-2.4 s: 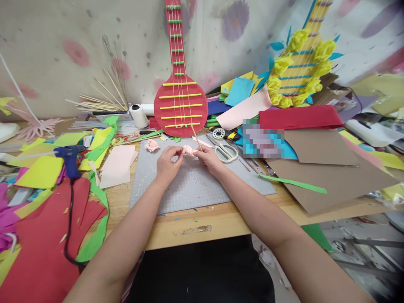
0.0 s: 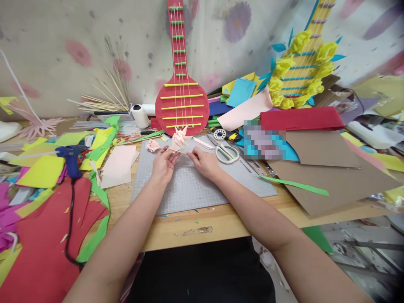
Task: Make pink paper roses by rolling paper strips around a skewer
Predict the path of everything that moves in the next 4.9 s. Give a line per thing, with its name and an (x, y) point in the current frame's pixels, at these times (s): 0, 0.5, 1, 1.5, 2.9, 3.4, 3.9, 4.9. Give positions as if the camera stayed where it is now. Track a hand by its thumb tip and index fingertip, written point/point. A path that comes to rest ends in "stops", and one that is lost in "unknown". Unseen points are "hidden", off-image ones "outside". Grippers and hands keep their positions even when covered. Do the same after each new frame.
pink paper rose: (179, 139) (182, 142) (180, 141) (179, 145) (179, 145) (179, 145) stops
thin wooden skewer: (183, 153) (188, 155) (186, 157) (188, 159) stops
right hand: (189, 154)/(192, 156) (190, 154)/(194, 160) (187, 157)/(190, 164) (186, 159)/(185, 167) (188, 157)/(188, 162) (187, 157)/(189, 160) (186, 161)/(182, 156) (187, 157)/(189, 163)

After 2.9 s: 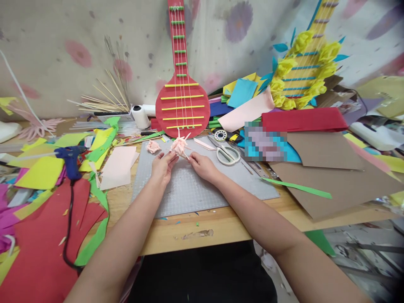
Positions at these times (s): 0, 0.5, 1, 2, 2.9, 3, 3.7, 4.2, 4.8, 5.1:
right hand: (189, 159)/(188, 163) (188, 158)/(190, 162) (186, 163)/(183, 158) (188, 158)/(189, 164) (190, 158)/(191, 166) (189, 159)/(191, 167) (188, 159)/(192, 164) stops

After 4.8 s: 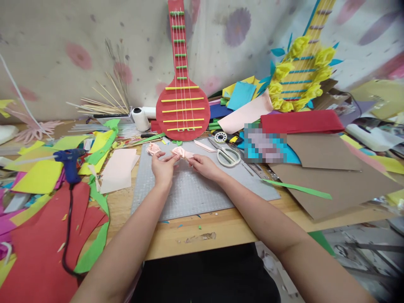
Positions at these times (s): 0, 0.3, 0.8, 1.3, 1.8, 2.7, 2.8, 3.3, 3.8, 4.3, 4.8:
pink paper rose: (179, 152) (181, 150) (180, 151) (181, 150) (182, 150) (187, 153) (195, 150) (197, 153) (196, 153) (193, 152) (189, 155)
thin wooden skewer: (190, 160) (192, 160) (192, 158) (193, 158) (194, 159) (195, 156) (196, 150) (196, 150) (195, 151) (189, 161) (187, 159)
left hand: (179, 155)/(164, 153) (177, 155)/(165, 154) (175, 154)/(164, 155) (175, 153)/(163, 154) (177, 154)/(165, 155) (181, 154)/(169, 152) (180, 154)/(169, 152) (192, 161)/(187, 156) (188, 160)/(183, 154) (188, 158)/(183, 154) (187, 159)/(176, 148)
right hand: (188, 159)/(189, 166) (189, 160)/(191, 165) (188, 158)/(191, 164) (189, 159)/(193, 163) (189, 160)/(193, 164) (191, 159)/(195, 162) (195, 157)/(197, 160) (197, 157)/(201, 160) (195, 158)/(199, 161) (194, 162)/(193, 161) (192, 164)/(192, 163)

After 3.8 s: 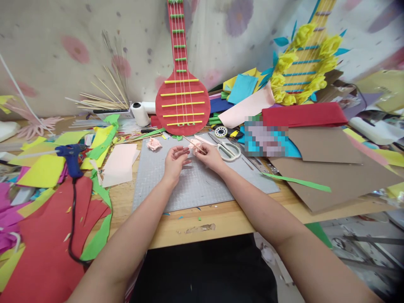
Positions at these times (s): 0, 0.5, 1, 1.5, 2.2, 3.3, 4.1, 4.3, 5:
pink paper rose: (196, 147) (193, 147) (189, 150) (191, 152) (191, 150) (180, 141) (182, 143) (181, 141) (178, 140)
thin wooden skewer: (195, 146) (189, 156) (187, 153) (197, 141) (195, 143) (192, 148) (191, 155) (188, 155) (187, 157)
left hand: (188, 155)/(183, 149) (187, 152)/(183, 149) (187, 153)/(176, 143) (183, 152)/(172, 143) (186, 150)/(175, 146) (177, 149)/(170, 146) (179, 153)/(171, 146) (178, 152)/(168, 148) (173, 150)/(165, 147)
right hand: (195, 153)/(199, 155) (194, 156)/(193, 155) (192, 158)/(192, 158) (195, 148)/(200, 144) (194, 151)/(198, 143) (194, 149)/(193, 150) (190, 155)/(191, 161) (187, 155)/(188, 163) (186, 158)/(189, 160)

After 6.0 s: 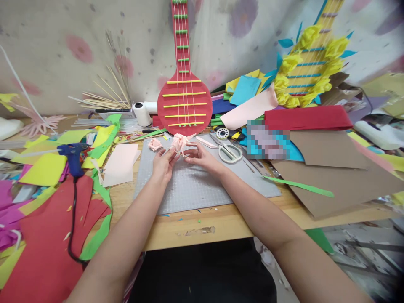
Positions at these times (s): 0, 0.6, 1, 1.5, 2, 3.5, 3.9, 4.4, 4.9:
pink paper rose: (179, 142) (182, 144) (182, 144) (184, 145) (191, 149) (177, 143) (185, 147) stops
thin wooden skewer: (190, 149) (190, 154) (194, 158) (197, 165) (201, 168) (190, 153) (199, 159) hidden hidden
left hand: (174, 149)/(164, 150) (177, 148)/(167, 151) (178, 148)/(168, 150) (179, 151)/(167, 149) (186, 151)/(174, 149) (174, 147)/(162, 152) (183, 150)/(169, 150) stops
right hand: (185, 160)/(186, 146) (186, 161)/(186, 146) (186, 158)/(192, 160) (188, 161)/(190, 152) (190, 157)/(195, 140) (189, 153)/(194, 155) (192, 151)/(199, 139) (187, 153)/(186, 148) (187, 151)/(186, 146)

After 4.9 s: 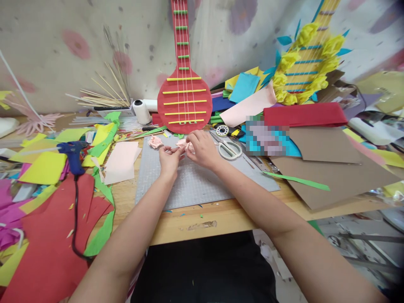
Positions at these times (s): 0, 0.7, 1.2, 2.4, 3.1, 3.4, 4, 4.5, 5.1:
pink paper rose: (184, 146) (178, 141) (179, 142) (179, 145) (180, 146) (178, 146) (178, 144) (173, 143) (181, 147)
thin wooden skewer: hidden (194, 153) (193, 152) (191, 156) (194, 154) (192, 155) (188, 154) (186, 154) (193, 148)
left hand: (184, 147)/(170, 147) (176, 145)/(165, 148) (174, 145)/(167, 146) (179, 150)/(165, 148) (173, 146)/(163, 147) (171, 147)/(161, 149) (172, 147)/(164, 148) (170, 146)/(162, 146) (176, 147)/(166, 146)
right hand: (188, 148)/(186, 143) (189, 156)/(195, 155) (193, 153)/(199, 156) (189, 157)/(196, 160) (191, 156)/(196, 159) (190, 158)/(195, 161) (189, 158)/(190, 158) (188, 158)/(191, 159) (190, 153)/(194, 154)

